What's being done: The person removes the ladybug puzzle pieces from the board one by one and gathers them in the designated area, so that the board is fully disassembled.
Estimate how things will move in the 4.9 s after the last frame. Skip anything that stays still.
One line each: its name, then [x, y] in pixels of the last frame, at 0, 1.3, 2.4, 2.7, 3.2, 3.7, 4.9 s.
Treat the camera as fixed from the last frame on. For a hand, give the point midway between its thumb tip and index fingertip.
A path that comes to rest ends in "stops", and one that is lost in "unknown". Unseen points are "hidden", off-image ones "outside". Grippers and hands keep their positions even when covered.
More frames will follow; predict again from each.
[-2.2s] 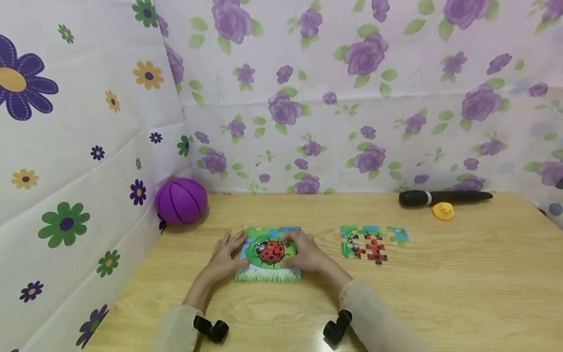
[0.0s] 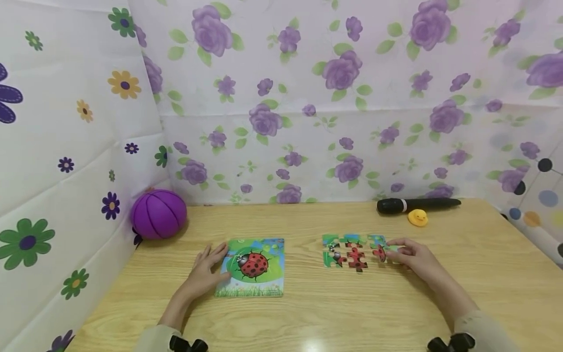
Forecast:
blue-white grass corner puzzle piece: [227, 287] [227, 287] [227, 287] [227, 287] [228, 282] [232, 274] [334, 278]
right hand: [378, 244] [374, 247] [230, 273] [229, 275] [229, 270] [233, 259] [331, 269]

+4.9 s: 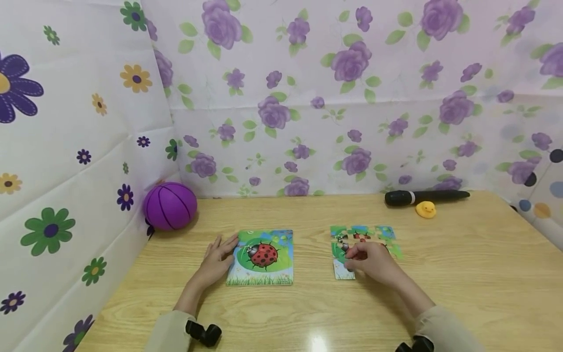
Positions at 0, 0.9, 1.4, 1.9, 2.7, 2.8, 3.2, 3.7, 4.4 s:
grass edge puzzle piece with ladybug legs: [260, 277] [260, 277] [260, 277] [260, 277] [260, 274] [260, 271] [271, 258] [345, 258] [369, 272]
right hand: [340, 260] [340, 263] [323, 254] [259, 264] [262, 265] [263, 263] [274, 247] [344, 244] [367, 259]

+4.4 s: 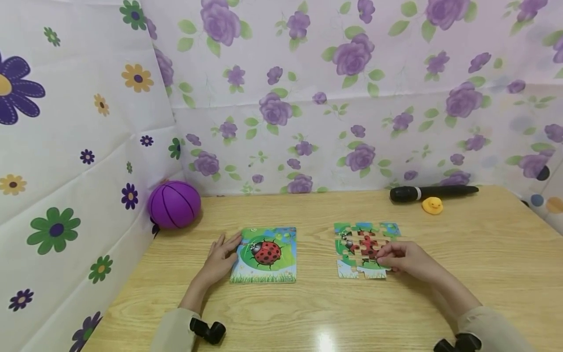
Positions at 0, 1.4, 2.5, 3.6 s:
green-white grass corner puzzle piece: [286, 274] [286, 274] [286, 271] [293, 253]
right hand: [372, 257] [371, 262] [274, 258] [286, 245]

